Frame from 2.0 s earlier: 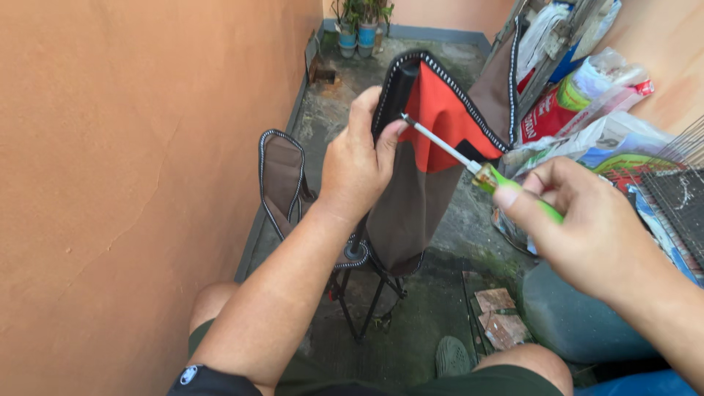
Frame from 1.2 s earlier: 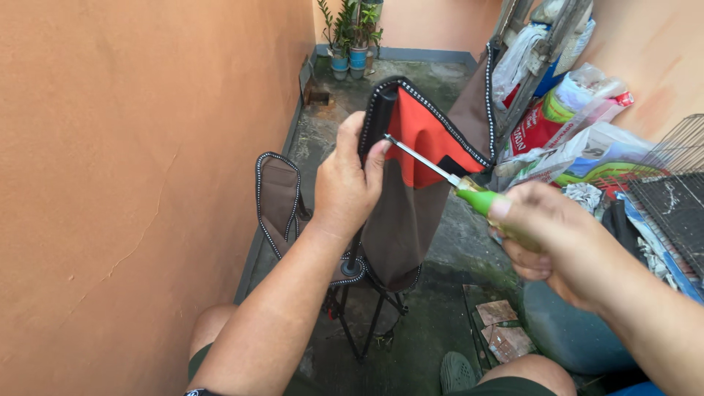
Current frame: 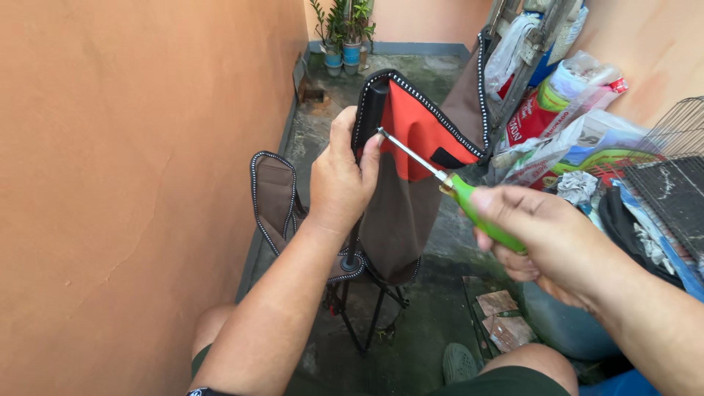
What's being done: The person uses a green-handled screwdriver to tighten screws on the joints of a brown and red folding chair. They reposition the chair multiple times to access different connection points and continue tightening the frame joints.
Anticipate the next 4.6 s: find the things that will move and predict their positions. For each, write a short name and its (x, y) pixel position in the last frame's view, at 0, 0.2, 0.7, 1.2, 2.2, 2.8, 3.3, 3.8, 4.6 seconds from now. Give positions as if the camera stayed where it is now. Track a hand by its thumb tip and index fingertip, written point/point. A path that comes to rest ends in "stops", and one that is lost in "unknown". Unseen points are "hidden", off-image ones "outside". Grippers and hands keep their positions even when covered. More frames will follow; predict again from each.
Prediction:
green-handled screwdriver: (455, 187) (459, 189) (459, 185) (462, 191) (466, 194) (470, 194) (481, 200) (485, 210) (495, 213)
brown and red folding chair: (385, 220) (385, 221) (391, 221) (391, 224) (392, 222) (394, 223) (395, 225) (396, 231) (400, 233)
small metal screw: (381, 130) (383, 130) (378, 132) (383, 135) (388, 137) (392, 139) (400, 146) (407, 149) (412, 156)
left hand: (377, 133)/(358, 104) (379, 136)/(360, 106) (374, 138)/(354, 109) (380, 140)/(360, 110) (385, 145)/(368, 113) (390, 148)/(372, 118) (399, 155)/(381, 127) (405, 158)/(387, 131) (410, 162)/(392, 138)
right hand: (475, 215)/(472, 210) (476, 237)/(496, 201) (486, 219)/(500, 224) (497, 210)/(481, 223) (510, 231)/(491, 233) (522, 215)/(503, 239) (532, 206)/(500, 249) (514, 224)/(500, 247) (522, 236)/(513, 235)

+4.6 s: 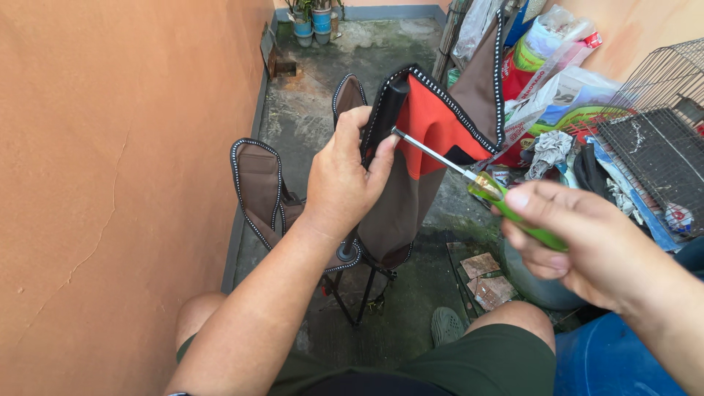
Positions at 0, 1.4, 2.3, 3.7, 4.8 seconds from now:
green-handled screwdriver: (484, 187) (503, 212) (520, 245) (545, 247) (439, 248)
brown and red folding chair: (385, 215) (398, 229) (372, 192) (375, 198) (378, 217)
small metal screw: (395, 130) (425, 150) (474, 175) (472, 181) hidden
left hand: (393, 138)/(372, 112) (422, 158)/(407, 126) (465, 187)/(462, 140) (473, 190)/(479, 131) (267, 173)/(244, 162)
right hand: (513, 211)/(502, 208) (510, 241)/(517, 214) (522, 270)/(527, 251) (540, 270)/(544, 241) (410, 236)/(428, 220)

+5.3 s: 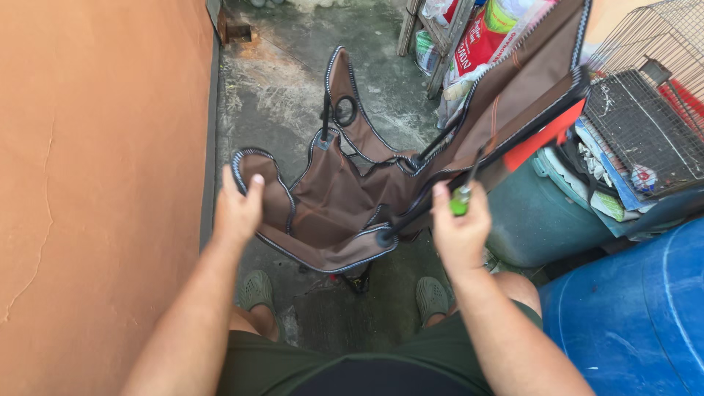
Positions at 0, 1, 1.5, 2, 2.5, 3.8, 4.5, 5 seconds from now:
green-handled screwdriver: (462, 198) (473, 219) (405, 244) (397, 218) (352, 221) (337, 224) (429, 238) (484, 182)
brown and red folding chair: (374, 192) (404, 176) (398, 167) (385, 174) (357, 165) (366, 171) (397, 179) (401, 177)
left hand: (258, 176)/(242, 163) (346, 232)/(332, 216) (386, 243)/(383, 213) (301, 192)/(312, 173) (318, 193)/(300, 158) (325, 197)/(309, 168) (333, 209)/(320, 177) (341, 193)/(341, 176)
right hand: (438, 189)/(447, 187) (456, 206)/(470, 198) (383, 245)/(385, 227) (370, 216)/(376, 218) (337, 208)/(336, 191) (337, 223)/(331, 200) (424, 227)/(414, 205) (461, 167)/(469, 164)

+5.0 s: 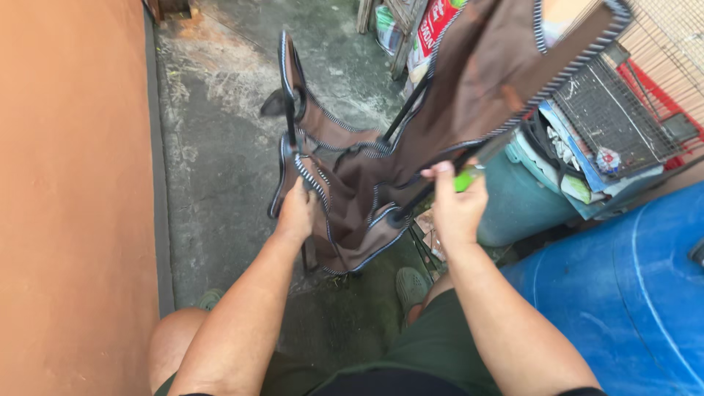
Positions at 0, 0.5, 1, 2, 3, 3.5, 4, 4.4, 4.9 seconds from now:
green-handled screwdriver: (468, 176) (433, 162) (442, 172) (568, 210) (600, 365) outside outside outside (656, 362)
brown and red folding chair: (380, 171) (377, 177) (381, 182) (451, 220) (417, 362) outside (416, 349) (410, 343) (380, 295)
left hand: (315, 190)/(313, 170) (339, 189)/(319, 170) (344, 189)/(328, 166) (458, 159)/(442, 138) (496, 384)/(491, 367) outside (545, 380)/(543, 373) (535, 364)/(522, 352) (513, 299)/(509, 287)
right hand: (444, 161)/(452, 156) (409, 160)/(413, 150) (417, 168)/(420, 163) (548, 197)/(540, 189) (529, 381)/(510, 365) outside outside/(591, 382) outside/(622, 387) (617, 340)/(629, 320)

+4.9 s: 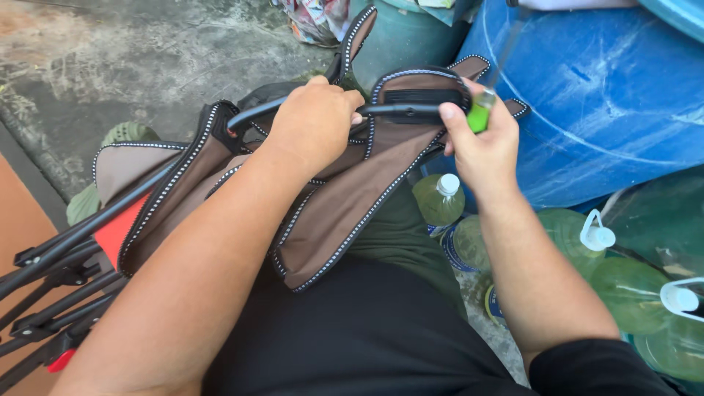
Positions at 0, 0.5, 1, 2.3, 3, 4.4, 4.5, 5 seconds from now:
green-handled screwdriver: (482, 107) (402, 70) (399, 59) (403, 77) (409, 82) (413, 83) (413, 86) (512, 87)
brown and red folding chair: (225, 176) (276, 194) (231, 183) (285, 212) (253, 199) (283, 206) (283, 206) (400, 83)
left hand: (356, 119)/(351, 111) (338, 95)/(322, 95) (313, 123)/(306, 123) (340, 139)/(334, 111) (350, 141)/(338, 129) (350, 126)/(342, 123) (349, 128)/(341, 124) (419, 115)/(406, 95)
right hand: (444, 105)/(455, 83) (371, 82)/(381, 53) (371, 78)/(377, 57) (378, 106)/(374, 92) (384, 108)/(387, 91) (384, 100)/(388, 90) (385, 101)/(390, 90) (479, 92)/(484, 75)

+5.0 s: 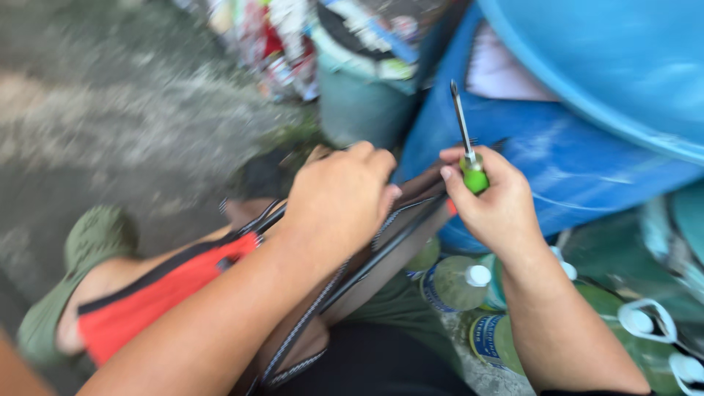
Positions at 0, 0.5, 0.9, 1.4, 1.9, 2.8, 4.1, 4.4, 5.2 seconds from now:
green-handled screwdriver: (472, 166) (693, 145) (652, 127) (664, 150) (500, 180) (360, 222) (377, 260) (388, 265) (385, 248)
small metal screw: hidden hidden hidden (637, 114) (463, 168) (304, 158) (307, 207) (332, 203) (348, 181)
left hand: (394, 195)/(381, 177) (614, 183)/(640, 117) (592, 195)/(606, 132) (621, 132)/(638, 105) (463, 173)/(464, 158) (286, 168)/(295, 153) (303, 209)/(315, 201) (322, 205)/(335, 196) (343, 180)/(349, 184)
right hand: (445, 170)/(448, 155) (667, 133)/(678, 131) (629, 124)/(642, 132) (631, 131)/(634, 134) (464, 173)/(456, 174) (363, 244)/(364, 218) (400, 275)/(386, 257) (401, 300)/(400, 263) (395, 285)/(393, 254)

